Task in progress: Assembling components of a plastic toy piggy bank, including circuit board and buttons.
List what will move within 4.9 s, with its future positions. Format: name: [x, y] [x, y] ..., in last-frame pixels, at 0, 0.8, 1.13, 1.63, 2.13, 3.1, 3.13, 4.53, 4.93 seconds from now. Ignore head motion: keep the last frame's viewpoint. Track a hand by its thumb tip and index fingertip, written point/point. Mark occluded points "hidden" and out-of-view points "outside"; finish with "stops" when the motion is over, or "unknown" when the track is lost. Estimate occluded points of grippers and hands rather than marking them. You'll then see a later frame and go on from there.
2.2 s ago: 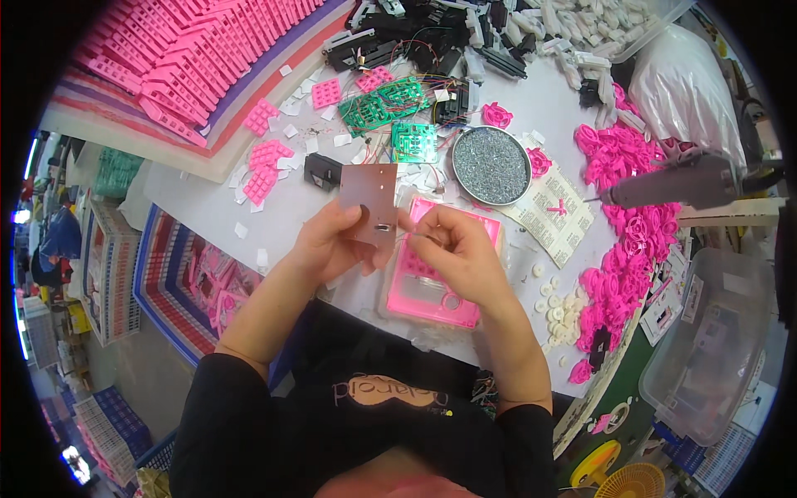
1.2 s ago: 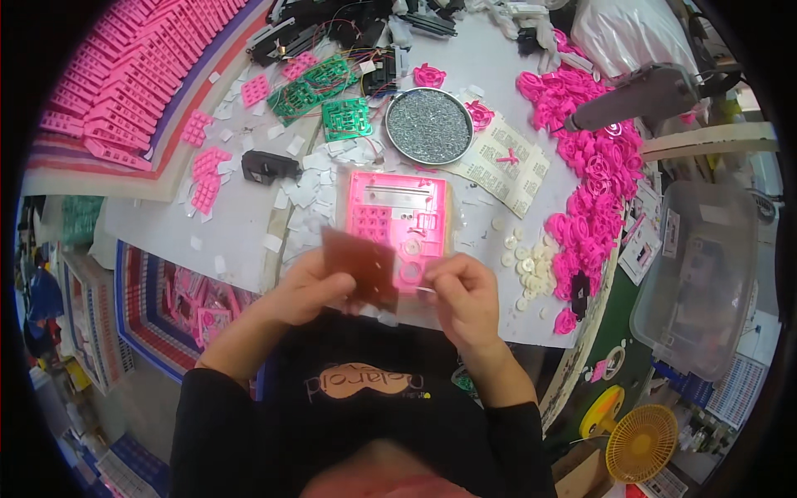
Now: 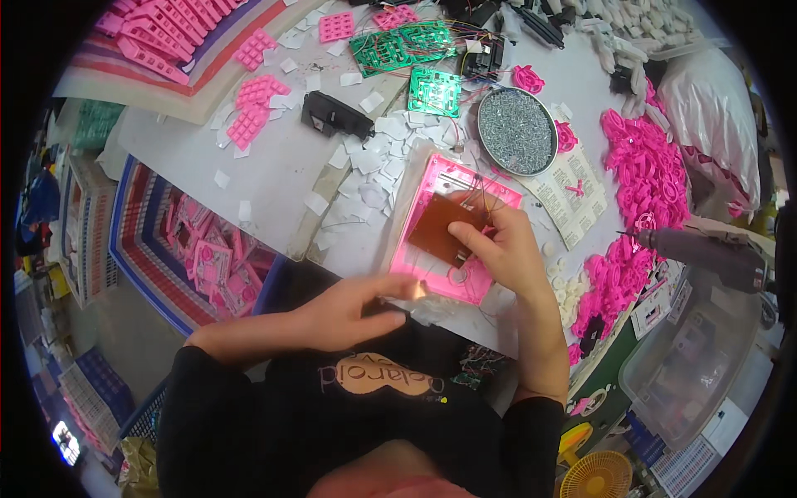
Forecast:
brown circuit board with wires: [447, 229] [440, 222] [442, 221] [441, 215] [436, 216] hidden hidden [441, 221] [441, 221]
gray electric screwdriver: [704, 255] [704, 255] [704, 255] [704, 255] [704, 255] [661, 308] [658, 313] [679, 246] [675, 249]
left hand: [400, 322]/[418, 282] [392, 247]/[401, 228] [402, 253]/[416, 231] [410, 279]/[425, 238] [514, 142]/[507, 137] [469, 247]/[473, 239] [470, 248]/[474, 240] [517, 154]/[518, 139] [526, 114]/[515, 109]
right hand: [453, 229]/[450, 203] [446, 219]/[451, 193] [445, 217]/[456, 186] [426, 269]/[438, 227] [427, 263]/[439, 223] [555, 294]/[618, 195] [553, 298]/[617, 201] [626, 253]/[656, 173] [608, 218]/[640, 179]

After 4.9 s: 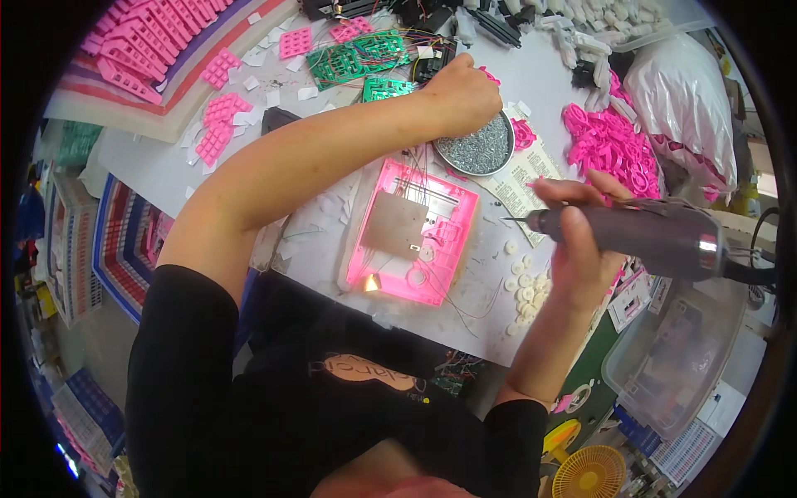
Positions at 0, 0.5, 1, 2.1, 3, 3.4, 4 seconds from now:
gray electric screwdriver: [635, 233] [556, 235] [530, 238] [531, 281] [550, 279] [523, 209] [550, 210]
left hand: [484, 116]/[473, 112] [405, 207]/[387, 208] [388, 261]/[385, 257] [364, 231]/[359, 228] [379, 256]/[373, 234] [341, 286]/[344, 258] [364, 288]/[364, 281]
right hand: [561, 209]/[594, 166] [451, 214]/[484, 172] [420, 210]/[444, 187] [407, 264]/[436, 229] [402, 256]/[434, 208] [386, 192]/[414, 163] [407, 198]/[436, 142]

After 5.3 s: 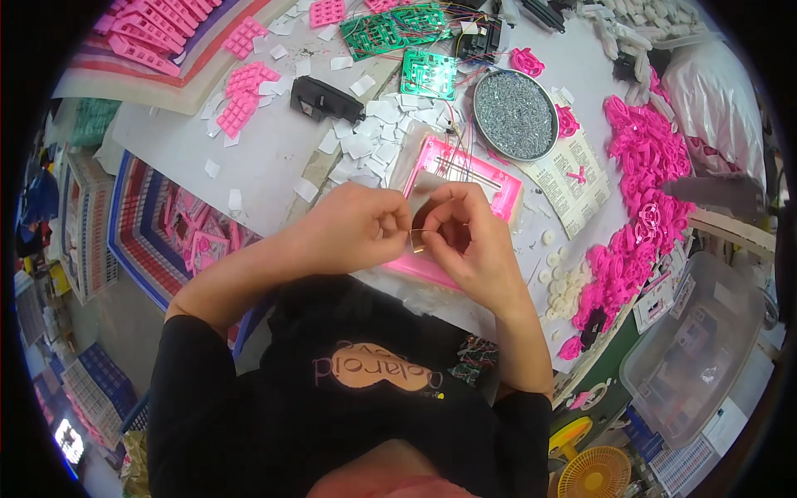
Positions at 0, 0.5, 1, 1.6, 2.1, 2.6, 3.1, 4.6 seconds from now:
small amber adhesive piece on wire: [417, 242] [423, 235] [425, 244] [428, 244] [418, 241] [417, 243] [408, 243] [451, 259]
left hand: [398, 238]/[396, 232] [414, 244]/[414, 243] [421, 242]/[411, 235] [415, 254]/[412, 251] [408, 243]/[410, 243] [408, 240]/[414, 232] [398, 210]/[396, 187] [437, 268]/[443, 252]
right hand: [428, 237]/[437, 197] [429, 247]/[433, 232] [427, 255]/[429, 247] [431, 253]/[436, 247] [425, 259]/[430, 250] [422, 264]/[418, 244] [423, 273]/[418, 249] [460, 265]/[464, 252]

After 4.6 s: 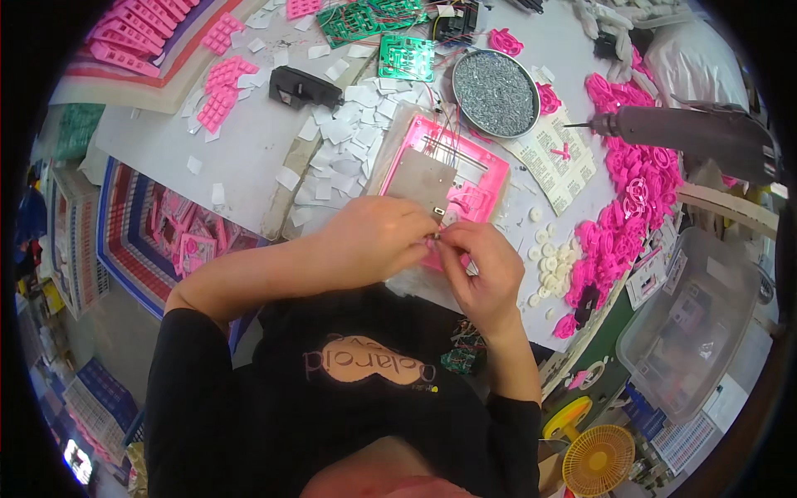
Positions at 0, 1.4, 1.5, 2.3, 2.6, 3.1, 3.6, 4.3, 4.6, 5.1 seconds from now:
small amber adhesive piece on wire: [435, 235] [394, 214] [395, 214] [393, 211] [392, 222] stops
left hand: [422, 248]/[428, 231] [377, 254]/[388, 232] [378, 254]/[388, 232] [373, 250]/[388, 223] [383, 273]/[408, 254] [397, 282]/[429, 269] [430, 151]/[423, 135] [449, 159]/[452, 152] [447, 155]/[446, 148] [446, 157]/[445, 154]
right hand: [445, 244]/[448, 230] [448, 289]/[448, 277] [447, 289]/[447, 277] [440, 277]/[444, 273] [437, 280]/[438, 260] [472, 259]/[467, 232] [448, 148]/[461, 157] [470, 171]/[476, 165] [460, 197]/[461, 192] [465, 192]/[473, 191]

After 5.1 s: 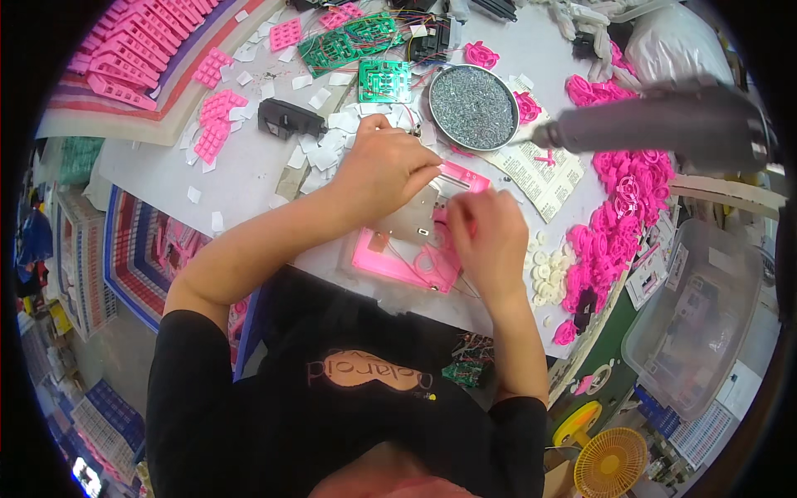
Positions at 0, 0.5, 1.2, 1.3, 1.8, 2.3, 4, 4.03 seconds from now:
left hand: [431, 175]/[429, 172] [431, 183]/[426, 180] [433, 213]/[430, 206] [429, 202]/[425, 195] [429, 199]/[432, 192] [438, 191]/[440, 190] [416, 175]/[424, 169] [418, 178]/[426, 173]
right hand: [450, 207]/[458, 206] [436, 227]/[440, 227] [441, 235]/[447, 228] [444, 234]/[449, 230] [457, 218]/[459, 213] [452, 215]/[454, 204] [455, 232]/[452, 213] [454, 230]/[453, 211]

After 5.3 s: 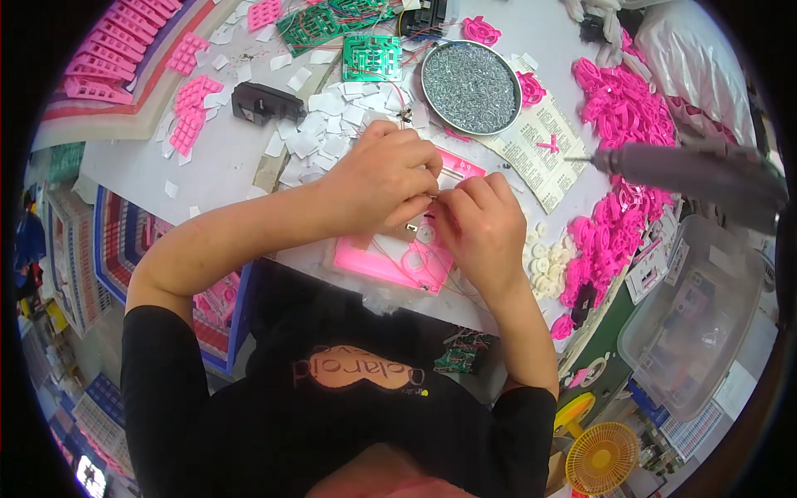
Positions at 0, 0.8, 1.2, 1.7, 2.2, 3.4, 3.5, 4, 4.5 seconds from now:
small wired switch: [406, 117] [406, 117] [406, 117] [406, 117] [406, 117] [440, 170] [431, 165] [428, 170] [426, 192]
left hand: [420, 197]/[425, 193] [405, 195]/[411, 191] [412, 221]/[426, 208] [403, 227]/[410, 208] [405, 234]/[416, 209] [426, 176]/[422, 165] [420, 183]/[414, 170] [414, 181]/[408, 170] [406, 196]/[413, 189]
right hand: [441, 208]/[448, 204] [445, 228]/[446, 214] [451, 232]/[441, 209] [457, 223]/[449, 210] [446, 216]/[438, 196] [450, 179]/[455, 168] [437, 172]/[444, 167] [436, 190]/[439, 170] [514, 60]/[529, 38]

